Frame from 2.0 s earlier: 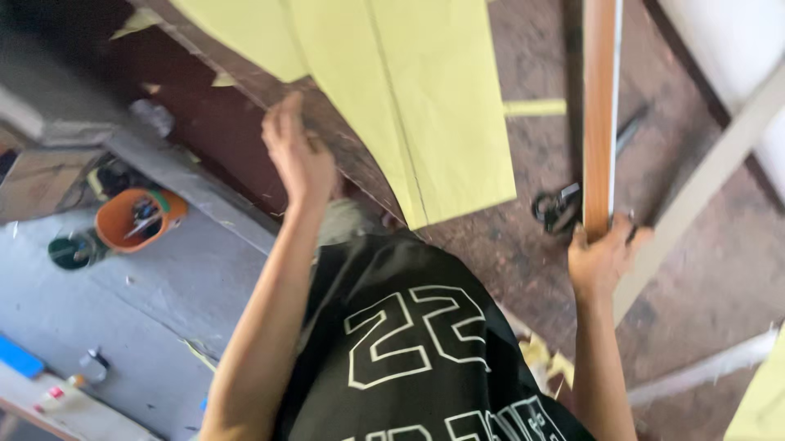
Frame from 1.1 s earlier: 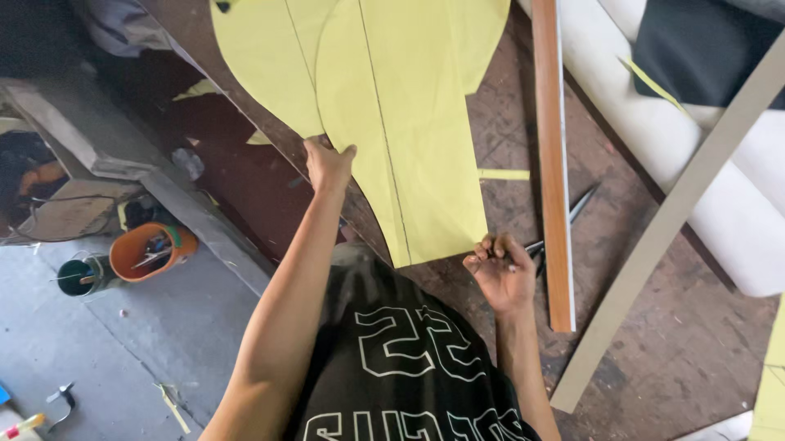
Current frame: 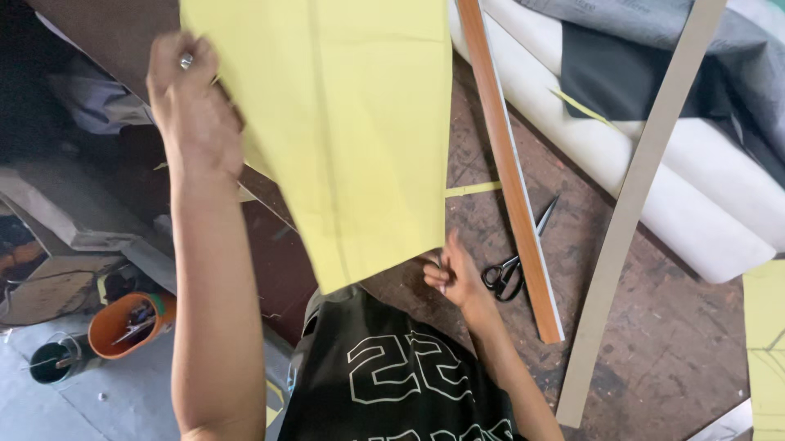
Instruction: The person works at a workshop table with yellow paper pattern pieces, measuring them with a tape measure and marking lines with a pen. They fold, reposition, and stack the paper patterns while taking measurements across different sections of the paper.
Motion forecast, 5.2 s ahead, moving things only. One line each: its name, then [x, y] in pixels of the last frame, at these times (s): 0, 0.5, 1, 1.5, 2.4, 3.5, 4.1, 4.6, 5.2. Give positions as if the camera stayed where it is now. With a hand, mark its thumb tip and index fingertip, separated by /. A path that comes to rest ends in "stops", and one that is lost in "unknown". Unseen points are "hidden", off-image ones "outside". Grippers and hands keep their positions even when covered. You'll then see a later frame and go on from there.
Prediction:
yellow paper pattern with fold creases: [337, 110] [318, 149] [267, 34] [281, 27] [309, 89] [352, 147] [346, 138] [286, 95] [288, 79]
silver tape measure: [196, 54] [196, 54] [196, 54] [196, 54] [196, 54] [196, 54] [196, 54] [194, 53] outside
left hand: [219, 47]/[217, 41] [269, 138]/[268, 138] outside [189, 41]/[189, 41] [365, 181]/[371, 147] [366, 240]/[376, 200] [305, 143]/[291, 105] [238, 96]/[229, 43] [277, 121]/[288, 89]
right hand: [452, 225]/[427, 234] [366, 191]/[347, 203] [359, 193]/[347, 197] [407, 203]/[417, 183] [407, 218]/[444, 200] [436, 253]/[453, 227] [413, 246]/[440, 215] [299, 216]/[334, 191] [297, 189]/[337, 174]

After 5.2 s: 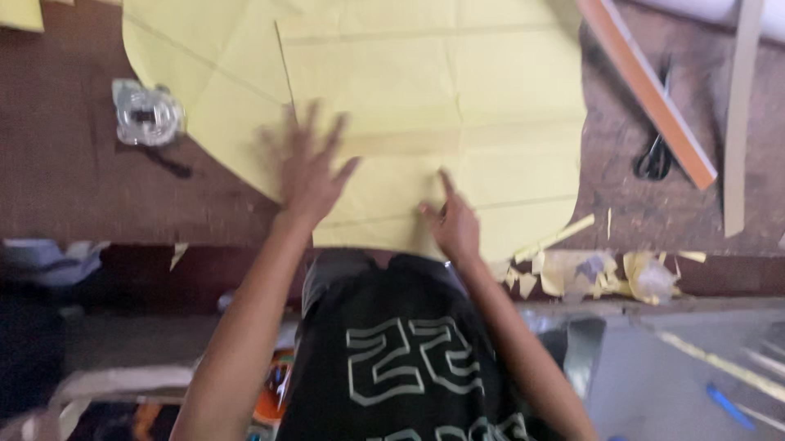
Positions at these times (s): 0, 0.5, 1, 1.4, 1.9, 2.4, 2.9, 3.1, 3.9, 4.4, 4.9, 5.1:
yellow paper pattern with fold creases: [442, 123] [435, 106] [435, 106] [435, 106] [435, 106] [435, 106] [427, 103] [430, 115] [444, 138] [438, 168] [435, 162] [435, 162]
rounded yellow paper pattern: [239, 55] [239, 55] outside outside outside outside outside hidden hidden hidden hidden hidden
black pen with pink tip: hidden hidden hidden hidden hidden hidden hidden hidden hidden hidden [605, 157] [585, 139]
left hand: [358, 160]/[340, 115] [284, 66]/[256, 7] outside outside outside outside [398, 142]/[402, 93] [395, 143]/[416, 98] [430, 192]/[400, 149] [455, 217]/[423, 192] [311, 297]/[276, 299] [338, 284]/[306, 287]
right hand: [415, 210]/[441, 169] [435, 220]/[463, 179] [440, 222]/[467, 180] [439, 184]/[465, 150] [410, 180]/[443, 135] [388, 174]/[429, 129] [413, 206]/[450, 170] [444, 221]/[480, 188] [554, 152]/[561, 117] [550, 166]/[553, 123] [592, 152]/[589, 129] [568, 147]/[563, 134]

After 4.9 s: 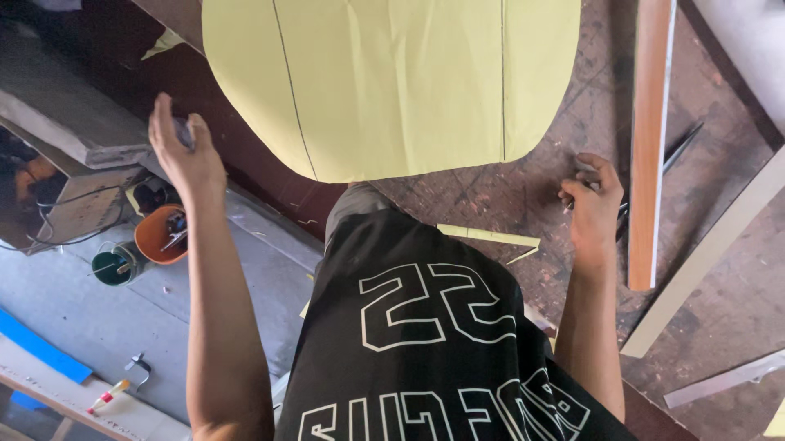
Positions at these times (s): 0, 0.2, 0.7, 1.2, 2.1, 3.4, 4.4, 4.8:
yellow paper pattern with fold creases: [392, 67] [392, 67] [394, 21] outside [369, 28] stops
silver tape measure: outside outside outside outside [314, 197] [251, 143] [245, 151] [249, 151]
black pen with pink tip: [574, 196] [566, 163] [516, 151] hidden hidden [521, 113] [539, 135] [540, 132]
left hand: [200, 117]/[165, 94] [239, 129]/[209, 110] [170, 60]/[119, 27] outside [327, 222]/[335, 146] [277, 122]/[276, 118] [268, 129]/[263, 126] [264, 127]/[266, 126]
right hand: [566, 182]/[579, 159] [546, 160]/[551, 145] [498, 138]/[507, 127] [399, 179]/[409, 168] [335, 198]/[338, 191] [505, 90]/[513, 91] [524, 122]/[543, 113] [524, 123]/[537, 111]

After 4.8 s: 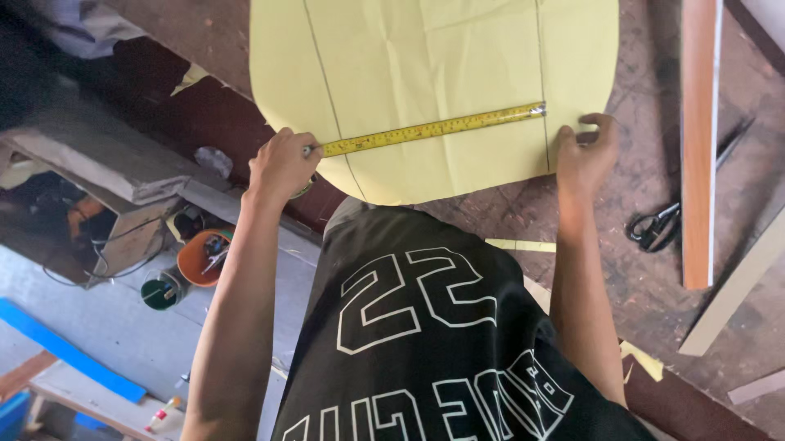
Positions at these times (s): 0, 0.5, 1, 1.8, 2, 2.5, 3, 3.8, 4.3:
silver tape measure: [300, 174] [304, 174] [282, 123] [237, 10] [235, 10] [233, 10] [233, 10] [228, 41] [214, 97]
black pen with pink tip: [586, 137] [590, 135] [587, 135] [586, 140] [587, 140] [588, 138] [589, 139] [584, 141] [600, 146]
left hand: [317, 151]/[316, 149] [322, 150]/[320, 147] [301, 97]/[296, 97] outside outside outside outside [260, 5]/[269, 18] [193, 47]/[192, 38]
right hand: [568, 129]/[583, 117] [571, 128]/[588, 115] [568, 127]/[586, 117] [566, 133]/[583, 123] [567, 134]/[583, 123] [566, 132]/[583, 122] [567, 134]/[584, 124] [565, 134]/[583, 124] [566, 142]/[620, 127]

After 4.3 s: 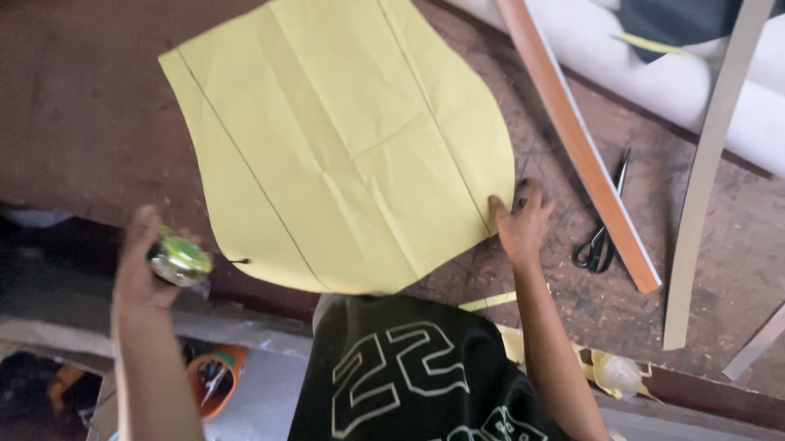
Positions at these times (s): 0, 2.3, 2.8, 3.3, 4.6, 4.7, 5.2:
yellow paper pattern with fold creases: [343, 141] [314, 145] [293, 176] [357, 239] stops
silver tape measure: [180, 262] [119, 176] stops
black pen with pink tip: [521, 200] hidden [473, 235] [480, 247] [497, 287] [503, 293] [501, 283]
left hand: [154, 218]/[151, 205] [371, 255]/[335, 222] [374, 231]/[343, 183] [475, 270]/[468, 239] [497, 301]/[499, 265] [502, 307]/[508, 271] [503, 299]/[497, 275]
right hand: [494, 203]/[531, 181] [451, 88]/[443, 43] [471, 220]/[463, 213] [500, 225]/[491, 225] [504, 278]/[512, 275] [517, 286]/[521, 284] [523, 284]/[511, 267]

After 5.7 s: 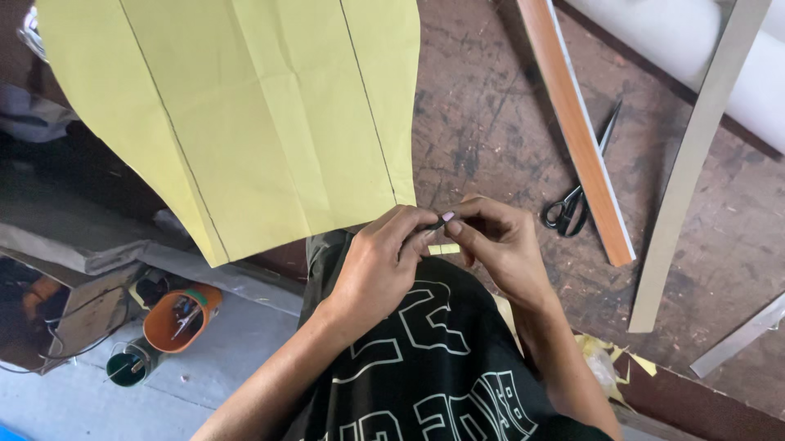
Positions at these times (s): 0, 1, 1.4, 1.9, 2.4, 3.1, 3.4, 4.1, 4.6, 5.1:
black pen with pink tip: [437, 224] [436, 216] [432, 216] [447, 217] [453, 214] [452, 213] [454, 213] [450, 214] [461, 204] [486, 200]
left hand: [427, 235]/[433, 217] [438, 215]/[448, 212] [429, 226]/[436, 208] [433, 217]/[434, 201] [450, 224]/[457, 208] [449, 220]/[451, 209] [448, 223]/[453, 208] [439, 218]/[439, 215] [429, 219]/[428, 215] [418, 212]/[416, 208]
right hand: [449, 226]/[444, 218] [477, 234]/[472, 235] [497, 201]/[494, 185] [453, 212]/[449, 204] [461, 222]/[454, 215] [463, 218]/[459, 211] [461, 223]/[461, 210] [454, 225]/[452, 212] [464, 209]/[450, 201] [481, 204]/[484, 189]

